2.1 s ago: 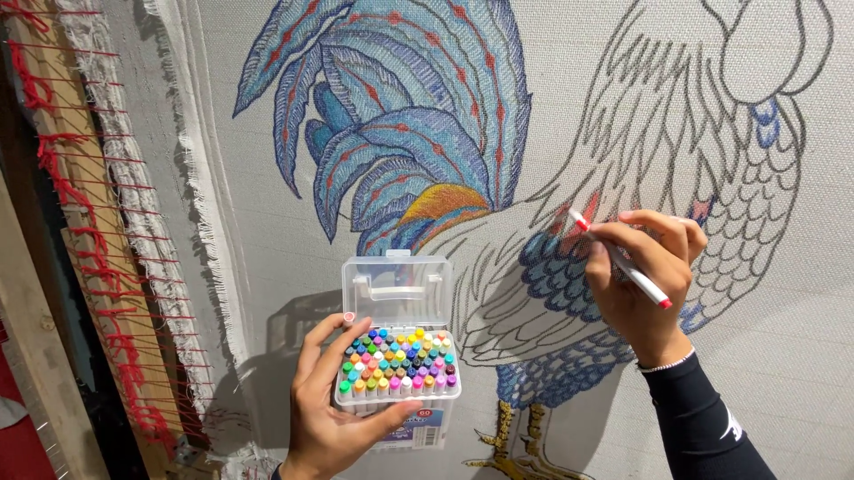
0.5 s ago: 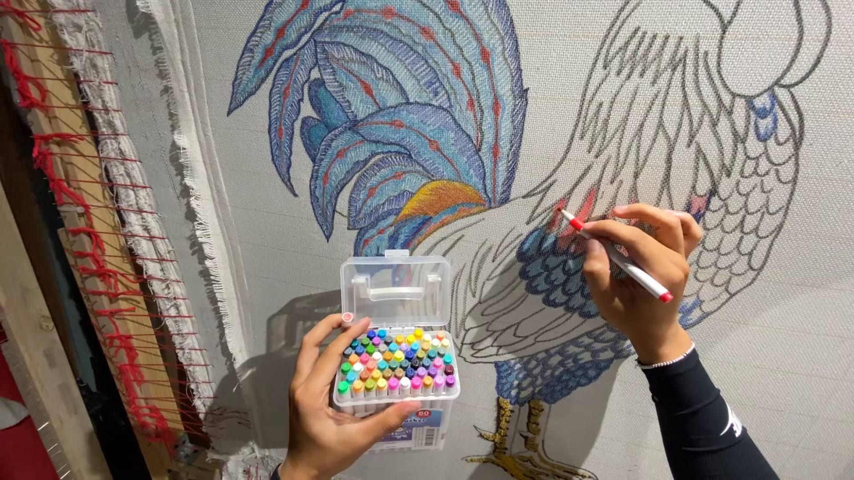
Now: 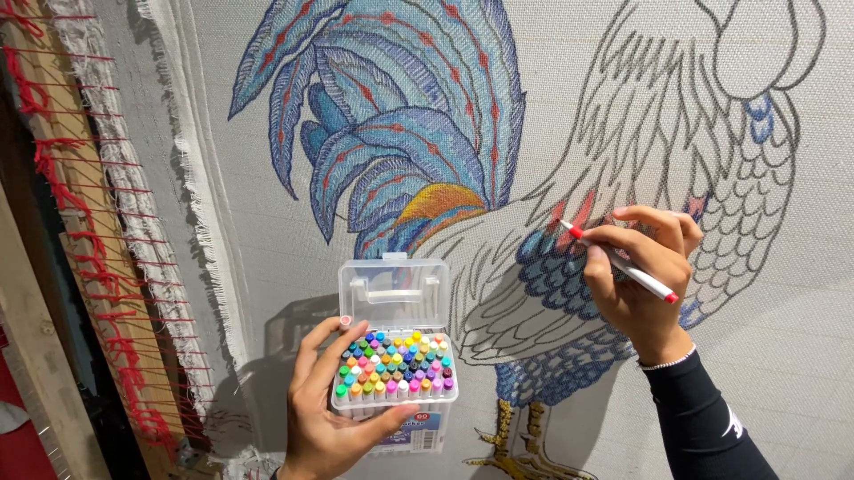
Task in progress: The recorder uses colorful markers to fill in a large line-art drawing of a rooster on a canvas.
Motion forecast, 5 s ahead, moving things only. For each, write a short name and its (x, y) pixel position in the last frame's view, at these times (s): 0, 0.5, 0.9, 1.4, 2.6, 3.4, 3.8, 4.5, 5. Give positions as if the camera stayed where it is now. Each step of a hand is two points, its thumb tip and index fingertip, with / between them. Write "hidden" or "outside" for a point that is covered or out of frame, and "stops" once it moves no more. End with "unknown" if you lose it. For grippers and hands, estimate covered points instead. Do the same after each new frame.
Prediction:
clear plastic marker case: (395, 363) (398, 364) (400, 364) (420, 366) (453, 383) (470, 395) (457, 383) (455, 381) (459, 389)
red marker with white barrel: (621, 261) (616, 258) (612, 262) (573, 291) (462, 339) (483, 341) (494, 323) (495, 340) (469, 320)
translucent cap of red marker: (344, 323) (349, 323) (351, 323) (371, 323) (412, 343) (436, 333) (464, 317) (458, 347) (453, 353)
left hand: (409, 407)/(362, 329) (412, 408)/(366, 330) (413, 409)/(367, 331) (434, 413)/(388, 331) (468, 430)/(422, 348) (478, 446)/(432, 351) (466, 431)/(417, 337) (465, 435)/(413, 333) (471, 442)/(420, 340)
right hand: (592, 247)/(592, 235) (587, 244)/(586, 235) (586, 248)/(585, 237) (536, 284)/(533, 274) (474, 354)/(430, 335) (471, 346)/(411, 320) (478, 335)/(456, 320) (507, 350)/(491, 326) (476, 339)/(462, 320)

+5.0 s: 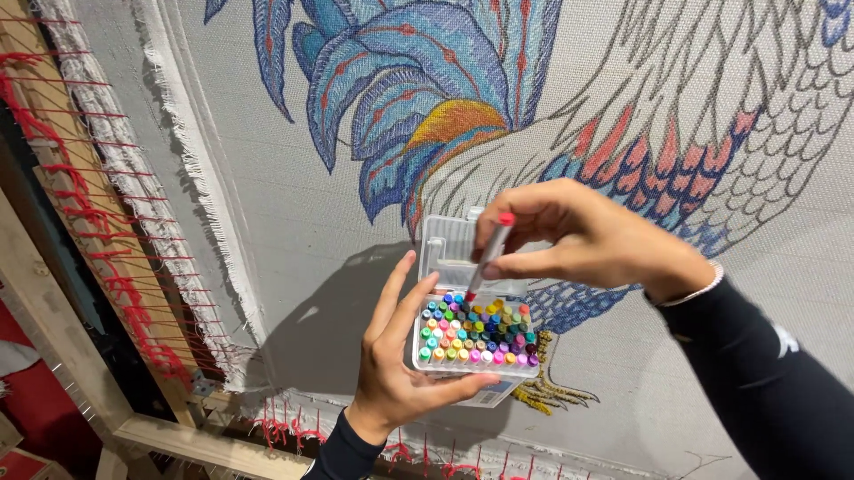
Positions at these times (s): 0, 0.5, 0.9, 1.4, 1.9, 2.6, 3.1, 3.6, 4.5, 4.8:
clear plastic marker case: (476, 328) (467, 322) (470, 323) (470, 332) (458, 344) (472, 362) (480, 372) (467, 354) (439, 345) (436, 346)
yellow marker with white barrel: hidden hidden (488, 306) (511, 240) (474, 314) (523, 299) (534, 285) (637, 238) (616, 233) (608, 233)
translucent cap of yellow marker: hidden hidden hidden (457, 291) (427, 324) (437, 304) (443, 322) (432, 307) (396, 305) (392, 310)
left hand: (489, 379)/(433, 279) (480, 375)/(422, 277) (484, 376)/(426, 277) (484, 381)/(428, 288) (470, 387)/(427, 311) (481, 410)/(442, 331) (476, 411)/(456, 336) (478, 409)/(442, 321) (455, 400)/(408, 317) (452, 403)/(405, 318)
right hand: (499, 276)/(482, 257) (490, 305)/(462, 281) (491, 324)/(479, 303) (538, 221)/(533, 205) (491, 340)/(459, 304) (464, 326)/(463, 300) (482, 338)/(463, 303) (629, 237)/(607, 205) (579, 210)/(591, 194) (573, 211)/(588, 195)

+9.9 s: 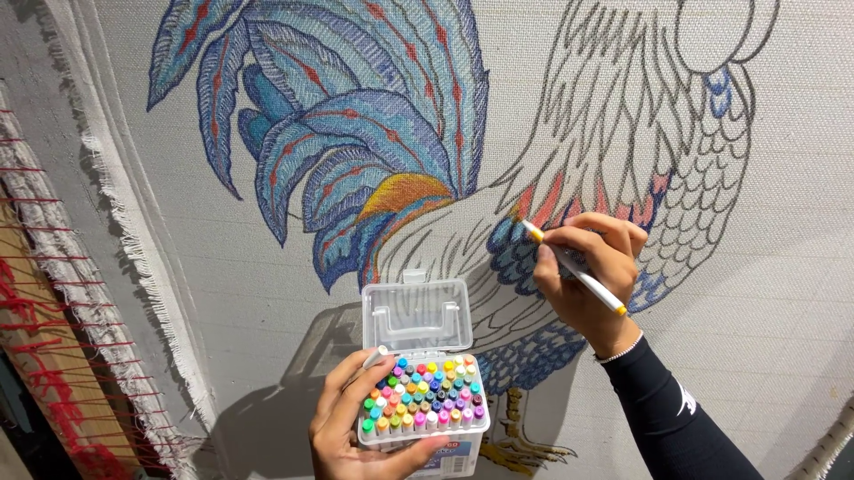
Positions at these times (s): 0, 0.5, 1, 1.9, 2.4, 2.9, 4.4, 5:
clear plastic marker case: (422, 387) (421, 386) (422, 387) (419, 389) (418, 394) (439, 417) (461, 424) (480, 423)
yellow marker with white barrel: (576, 269) (570, 271) (576, 273) (564, 267) (564, 300) (702, 335) (772, 247) (570, 314)
translucent cap of yellow marker: (375, 356) (374, 357) (375, 358) (374, 360) (371, 363) (390, 381) (411, 385) (432, 377)
left hand: (439, 441)/(389, 364) (438, 439)/(388, 365) (439, 441)/(387, 364) (437, 441)/(387, 367) (436, 448)/(386, 370) (460, 477)/(405, 390) outside/(425, 395) outside/(441, 390)
right hand: (541, 249)/(549, 237) (538, 254)/(546, 240) (540, 254)/(547, 241) (527, 251)/(538, 239) (532, 281)/(542, 269) (651, 303)/(662, 293) (730, 231)/(723, 216) (548, 324)/(543, 320)

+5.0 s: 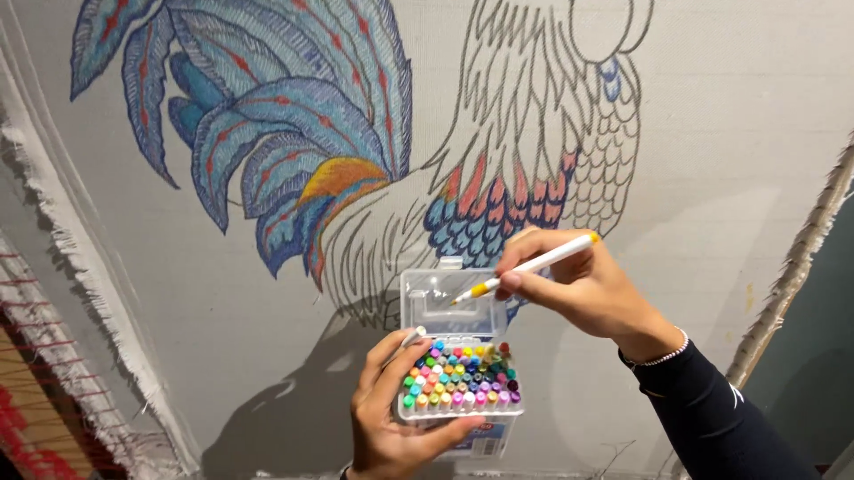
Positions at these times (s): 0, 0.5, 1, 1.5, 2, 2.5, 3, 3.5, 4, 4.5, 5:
clear plastic marker case: (459, 371) (459, 370) (462, 370) (458, 370) (454, 365) (449, 368) (445, 368) (448, 367) (439, 360) (451, 362) (455, 367)
yellow marker with white barrel: (530, 267) (484, 293) (463, 313) (466, 311) (481, 309) (495, 322) (492, 319) (447, 300) hidden hidden hidden
blue marker with white barrel: hidden hidden hidden hidden hidden hidden hidden hidden (421, 335) (431, 331) (469, 322)
translucent cap of yellow marker: (414, 336) (414, 336) (419, 335) (435, 309) (453, 307) (466, 320) (456, 338) (441, 345) hidden hidden hidden
left hand: (477, 425)/(423, 347) (477, 425)/(423, 350) (477, 422)/(426, 347) (477, 424)/(414, 353) (472, 419)/(400, 342) (466, 422)/(399, 347) (466, 418)/(398, 351) (469, 411)/(400, 351) (463, 407)/(385, 340) (471, 411)/(397, 337) (474, 415)/(420, 353)
right hand: (513, 276)/(508, 274) (471, 306)/(459, 309) (484, 333)/(454, 309) (464, 339)/(410, 306) (471, 324)/(428, 300) (489, 337)/(445, 315) (496, 336)/(486, 327) (452, 308)/(436, 273) (461, 345)/(427, 325) (438, 350)/(423, 331) (494, 328)/(474, 306)

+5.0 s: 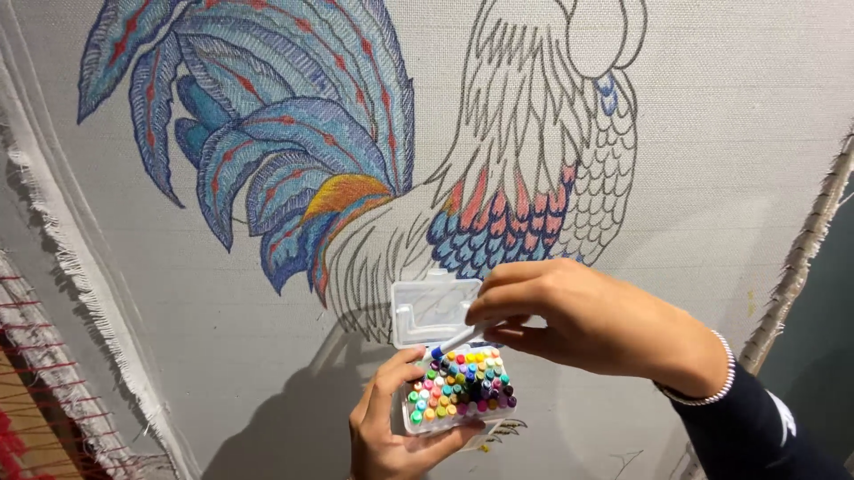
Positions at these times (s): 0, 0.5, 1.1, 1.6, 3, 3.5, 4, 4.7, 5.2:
clear plastic marker case: (454, 380) (456, 383) (467, 383) (475, 388) (447, 368) stops
blue marker with white barrel: (467, 335) (487, 319) (486, 330) (500, 320) (675, 194) (670, 195) (669, 192) (673, 189) (677, 189)
translucent cap of blue marker: (424, 363) (435, 331) (433, 340) (433, 360) (401, 346) stops
left hand: (475, 429)/(418, 368) (481, 431)/(424, 368) (488, 435)/(431, 365) (490, 442)/(440, 372) (469, 412)/(409, 356) stops
right hand: (492, 340)/(471, 319) (494, 339)/(493, 311) (459, 356)/(457, 334) (455, 367)/(464, 346) (636, 193)/(620, 183) (626, 196)/(620, 182) (624, 194)/(619, 180) (630, 190)/(624, 178) (635, 187)/(630, 175)

